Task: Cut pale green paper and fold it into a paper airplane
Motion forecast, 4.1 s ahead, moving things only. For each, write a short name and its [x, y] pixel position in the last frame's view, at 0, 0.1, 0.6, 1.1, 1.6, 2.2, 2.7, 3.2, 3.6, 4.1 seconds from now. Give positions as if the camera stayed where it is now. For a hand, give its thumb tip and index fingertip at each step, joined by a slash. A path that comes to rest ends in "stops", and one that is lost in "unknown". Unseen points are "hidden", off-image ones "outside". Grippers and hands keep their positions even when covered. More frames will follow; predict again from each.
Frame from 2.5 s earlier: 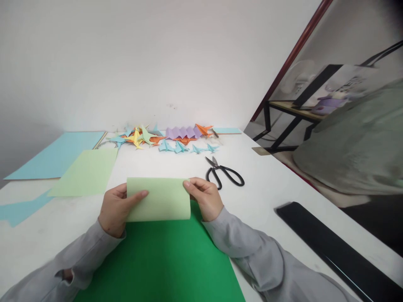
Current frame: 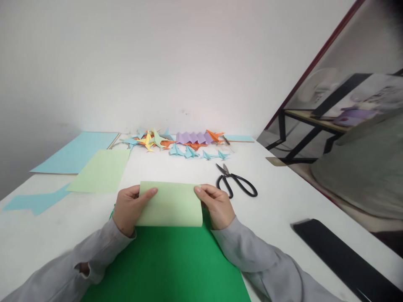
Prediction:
folded pale green paper: [169, 204] [170, 204] [176, 206] [176, 203] [176, 201] [176, 201] [176, 202] [174, 215] stops
left hand: [157, 188]/[155, 192] [158, 189]/[155, 192] [160, 188]/[158, 196] [155, 185]/[155, 190] [153, 185]/[154, 187] [153, 185]/[154, 187] [153, 186]/[154, 189] [152, 201]/[148, 211] [151, 200]/[147, 200] [155, 198]/[160, 201]
right hand: [194, 187]/[194, 194] [194, 187]/[193, 194] [196, 187]/[198, 196] [197, 186]/[197, 194] [200, 185]/[198, 188] [198, 185]/[197, 189] [197, 186]/[197, 191] [195, 199]/[197, 210] stops

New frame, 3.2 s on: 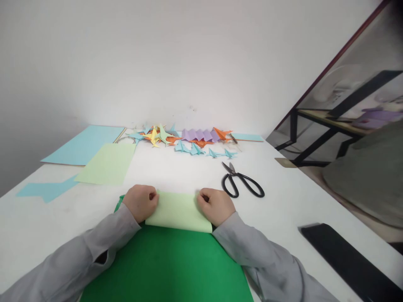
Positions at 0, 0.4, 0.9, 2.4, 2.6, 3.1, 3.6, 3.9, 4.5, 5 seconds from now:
folded pale green paper: [178, 211] [178, 211] [179, 212] [185, 202] stops
left hand: [157, 195]/[152, 205] [155, 195]/[152, 194] [160, 193]/[164, 196] [180, 203]/[183, 198] [179, 204]/[183, 199] [182, 205]/[183, 200] [190, 214]/[184, 200] [191, 217]/[184, 201] [188, 216]/[183, 199] [181, 202]/[183, 198]
right hand: [200, 196]/[202, 206] [201, 196]/[201, 206] [200, 195]/[203, 206] [198, 187]/[198, 192] [198, 187]/[199, 193] [198, 187]/[198, 191] stops

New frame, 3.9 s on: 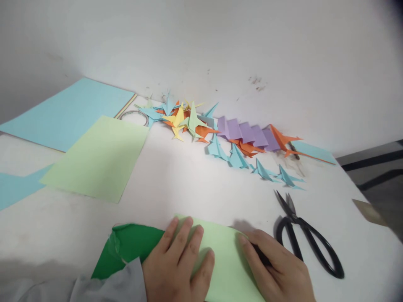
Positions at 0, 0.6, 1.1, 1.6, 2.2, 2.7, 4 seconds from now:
left hand: outside/[212, 254] [216, 288]/[211, 253] [209, 263]/[211, 250] [209, 264]/[212, 250] [217, 274]/[212, 249] [209, 262]/[211, 247] [206, 296]/[212, 250]
right hand: [243, 240]/[239, 243] [242, 239]/[237, 242] [241, 239]/[236, 241] [242, 238]/[235, 241] [241, 238]/[236, 241] [241, 238]/[236, 240] [254, 274]/[248, 252]

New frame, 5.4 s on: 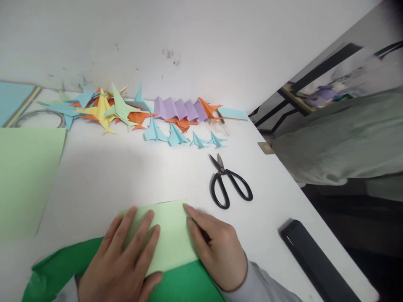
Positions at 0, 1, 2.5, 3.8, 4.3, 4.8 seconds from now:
folded pale green paper: [160, 237] [159, 237] [157, 235] [155, 231] [153, 197] [148, 200]
left hand: [161, 267]/[161, 231] [162, 291]/[170, 239] outside/[171, 260] outside/[119, 263] [160, 247]/[154, 201] [157, 262]/[155, 212]
right hand: [194, 221]/[183, 206] [187, 210]/[187, 217] [138, 284]/[137, 217] [156, 259]/[158, 205] [148, 215]/[154, 169] [162, 206]/[168, 172]

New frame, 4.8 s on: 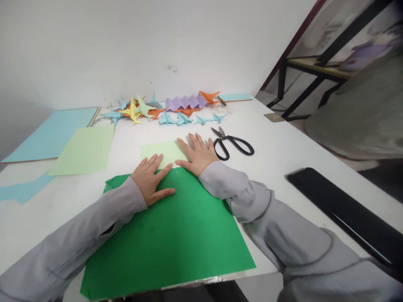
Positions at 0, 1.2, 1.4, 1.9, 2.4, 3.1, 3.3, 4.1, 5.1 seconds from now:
folded pale green paper: [164, 155] [160, 156] [159, 158] [155, 158] [156, 161] [158, 161] [158, 157] [152, 165] [159, 159]
left hand: [173, 191]/[170, 165] [146, 172]/[150, 172] [156, 174]/[159, 173] [143, 172]/[150, 173] [146, 173]/[150, 172] [154, 173]/[154, 172] [142, 167]/[143, 167] [158, 177]/[162, 177] [142, 170]/[147, 168]
right hand: [175, 161]/[177, 139] [171, 167]/[167, 167] [165, 169]/[166, 172] [180, 162]/[181, 164] [174, 165]/[169, 157] [172, 169]/[166, 168] [180, 161]/[173, 160] [166, 176]/[161, 176] [179, 163]/[169, 162]

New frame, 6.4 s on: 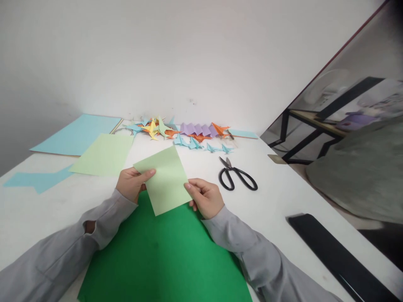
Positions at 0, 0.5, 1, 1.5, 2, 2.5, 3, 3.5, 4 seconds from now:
folded pale green paper: [164, 180] [162, 174] [160, 176] [156, 174] [153, 172] [146, 168] stops
black-handled scissors: [234, 172] [234, 172] [234, 172] [231, 171] [207, 167] [199, 195] [199, 191] [197, 195] [197, 196]
left hand: [158, 170]/[155, 167] [167, 175]/[165, 168] [163, 174]/[160, 163] [159, 173]/[156, 160] [154, 170]/[156, 164] [146, 164]/[148, 160] stops
right hand: [184, 182]/[182, 185] [184, 180]/[189, 193] [194, 175]/[197, 188] [226, 176]/[230, 168] [207, 172]/[207, 161] [202, 182]/[178, 184] [199, 183]/[179, 183] [206, 173]/[173, 187] [205, 173]/[173, 188]

